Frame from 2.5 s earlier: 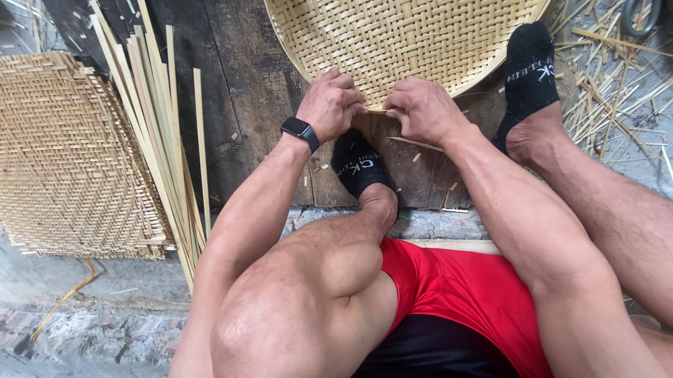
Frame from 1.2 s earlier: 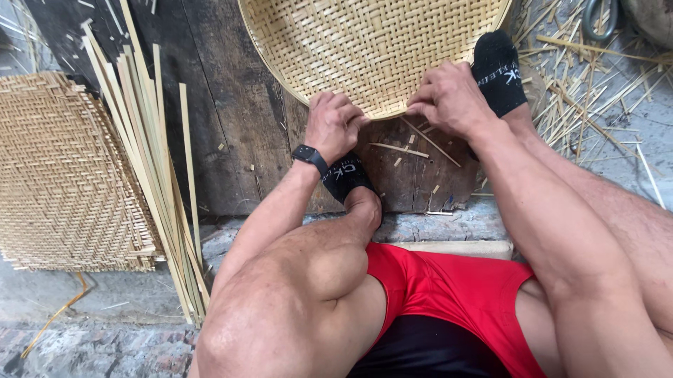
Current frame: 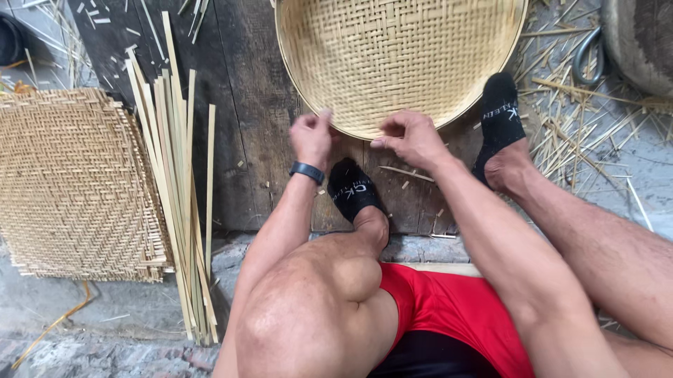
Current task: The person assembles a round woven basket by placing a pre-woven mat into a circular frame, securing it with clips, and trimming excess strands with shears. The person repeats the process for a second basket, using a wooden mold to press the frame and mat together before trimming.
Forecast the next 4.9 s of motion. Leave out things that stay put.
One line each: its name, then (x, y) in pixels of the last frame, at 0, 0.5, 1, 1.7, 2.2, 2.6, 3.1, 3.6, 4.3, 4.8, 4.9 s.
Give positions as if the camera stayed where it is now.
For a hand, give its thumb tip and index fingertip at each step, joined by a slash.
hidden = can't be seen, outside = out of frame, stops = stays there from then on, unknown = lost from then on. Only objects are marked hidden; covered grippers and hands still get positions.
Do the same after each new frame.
round woven bamboo basket: (400, 31) (395, 47) (389, 38) (379, 29) (381, 38) (381, 36) (382, 38) (376, 33) (376, 33) (356, 36) (356, 39)
purple plastic clip: hidden hidden hidden hidden outside outside outside outside (586, 40) (553, 89) (548, 97)
left hand: (326, 108)/(322, 116) (338, 125)/(342, 133) (360, 130)/(358, 132) (289, 78)/(276, 77) (294, 69)/(273, 75) (293, 52)/(272, 59) (292, 26)/(267, 33) (326, 68)/(311, 44) (320, 138)/(312, 114) (416, 149)/(431, 111) (407, 151)/(429, 121)
right hand: (374, 143)/(387, 131) (377, 147)/(395, 140) (419, 129)/(427, 133) (492, 80)/(510, 78) (486, 6)/(502, 23) outside outside outside (517, 161)/(515, 155) (482, 116)/(480, 120) (547, 74)/(548, 85)

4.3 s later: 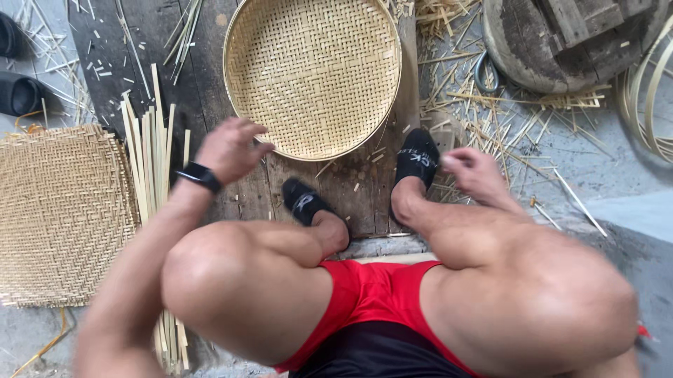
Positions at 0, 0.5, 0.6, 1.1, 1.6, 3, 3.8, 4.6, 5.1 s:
round woven bamboo basket: (312, 71) (307, 79) (308, 82) (314, 84) (313, 87) (335, 74) (309, 123) (342, 118) (343, 120)
purple plastic clip: (466, 56) (456, 94) (455, 102) (427, 107) (406, 111) (427, 138) (461, 70) (524, 19) (524, 19)
left hand: (272, 147)/(266, 130) (365, 162)/(373, 130) (360, 166)/(374, 139) (379, 160)/(377, 127) (377, 148)/(381, 124) (374, 160)/(371, 153) (334, 32)/(332, 28) (317, 38)/(313, 31) (310, 31)/(309, 26)
right hand: (448, 161)/(448, 159) (411, 128)/(411, 131) (446, 87)/(447, 93) (397, 107)/(402, 104) (398, 112)/(407, 114) (407, 134)/(424, 127) (454, 72)/(454, 62) (339, 41)/(358, 11) (342, 35)/(349, 26)

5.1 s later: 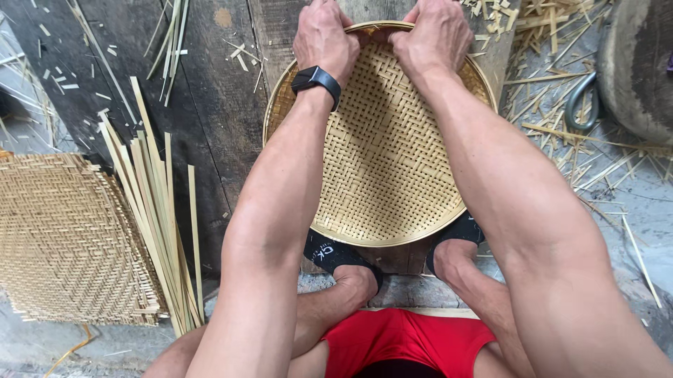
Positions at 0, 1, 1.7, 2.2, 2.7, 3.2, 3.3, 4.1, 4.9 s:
round woven bamboo basket: (380, 136) (376, 134) (378, 132) (380, 131) (366, 90) (369, 90) (368, 90) (383, 100) (390, 80)
left hand: (348, 20)/(348, 15) (346, 32)/(333, 22) (320, 44)/(305, 43) (301, 72)/(283, 73) (272, 139)/(269, 124) (279, 147)/(271, 143) (280, 147)/(271, 144) (272, 134)/(270, 133) (284, 124)/(284, 120)
right hand: (394, 30)/(407, 20) (373, 37)/(403, 9) (417, 36)/(457, 33) (485, 80)/(517, 39) (474, 133)/(477, 122) (478, 31)/(487, 43) (478, 30)/(487, 44) (494, 112)/(503, 95) (494, 114)/(487, 113)

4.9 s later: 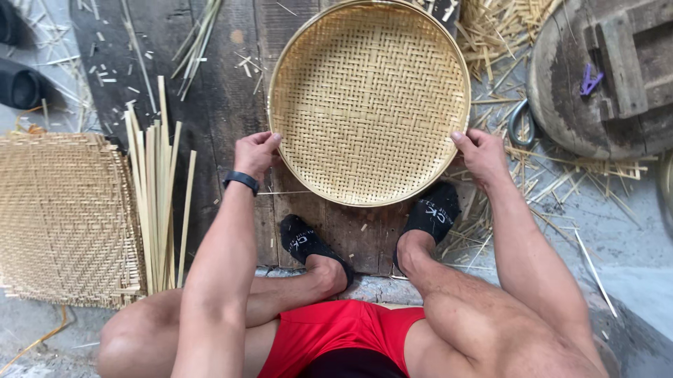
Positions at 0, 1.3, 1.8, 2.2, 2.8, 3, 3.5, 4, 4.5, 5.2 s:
round woven bamboo basket: (369, 103) outside outside stops
purple plastic clip: (590, 80) (590, 80) (590, 80) (586, 97) (500, 174) stops
round wooden mold: (618, 68) (618, 68) (618, 68) (618, 68) (655, 51) (658, 52) (611, 69) (367, 100) (362, 97) (363, 82)
left hand: (279, 134)/(281, 132) (239, 82)/(252, 85) (288, 3)/(304, 8) (330, 153)/(334, 154) (354, 157)/(357, 158) (351, 162)/(354, 162) (357, 69)/(384, 69) (278, 93)/(295, 110) (141, 132)/(137, 132) (148, 228)/(113, 224)
right hand: (454, 135)/(449, 136) (460, 132)/(448, 128) (519, 135)/(522, 131) (548, 114)/(562, 102) (586, 88)/(632, 59) (592, 73)/(634, 49) outside/(651, 61) (468, 90)/(455, 92) (443, 140)/(436, 159) (445, 190)/(438, 187)

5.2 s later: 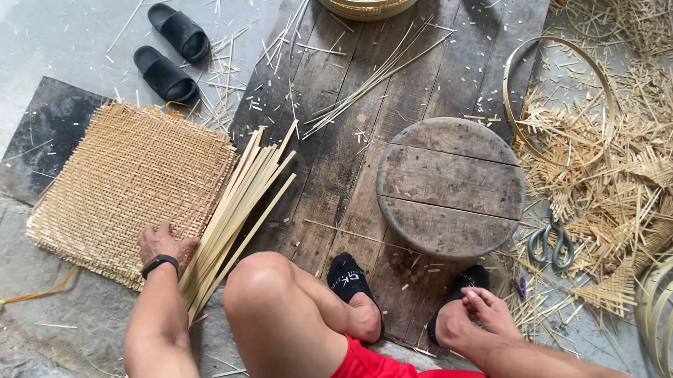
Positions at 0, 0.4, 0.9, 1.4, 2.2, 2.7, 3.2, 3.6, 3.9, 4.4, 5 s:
square tan woven bamboo mat: (131, 192) (132, 187) (99, 157) (122, 134) (333, 154) (484, 168) (452, 195) (457, 189) (525, 202) (456, 193) (462, 208)
left hand: (198, 237)/(168, 222) (197, 237)/(171, 227) (65, 194)/(59, 180) (75, 178)/(81, 175) unknown
right hand: (469, 290)/(460, 288) (472, 286)/(464, 285) (468, 282)/(461, 279) (458, 274)/(453, 276) (458, 287)/(452, 288) (562, 263)/(524, 248) (505, 237)/(506, 235) (432, 229)/(445, 201) (435, 234)/(450, 206) (431, 235)/(445, 205) (439, 233)/(449, 210)

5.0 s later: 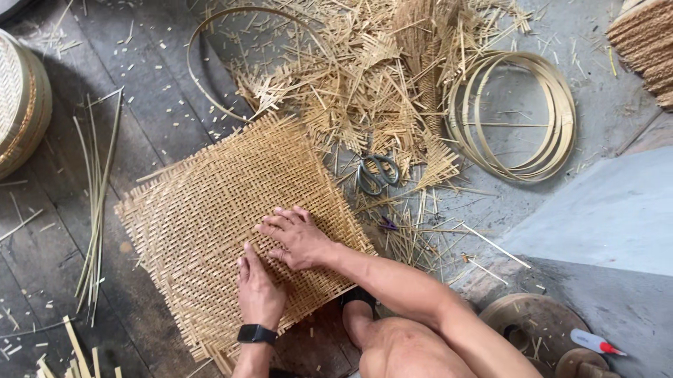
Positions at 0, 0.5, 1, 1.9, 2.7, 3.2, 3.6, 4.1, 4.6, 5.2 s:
thin bamboo hoop: (511, 118) (511, 118) (512, 119) (313, 231) (292, 372) (84, 308) (119, 215) (186, 235) (248, 287) (201, 210)
left hand: (287, 284)/(242, 242) (287, 291)/(235, 252) (282, 295)/(234, 256) (136, 283)/(173, 272) (6, 347)/(145, 337) outside/(15, 298) outside (7, 323)/(53, 304) (60, 319)/(98, 317) (70, 298)/(90, 278)
right hand: (273, 249)/(263, 222) (470, 168)/(498, 145) (481, 170)/(490, 156) (292, 330)/(262, 284) (118, 327)/(189, 276) (208, 338)/(227, 279) (277, 96)/(265, 72) (305, 95)/(286, 123) (285, 123)/(312, 147) (317, 144)/(312, 128)

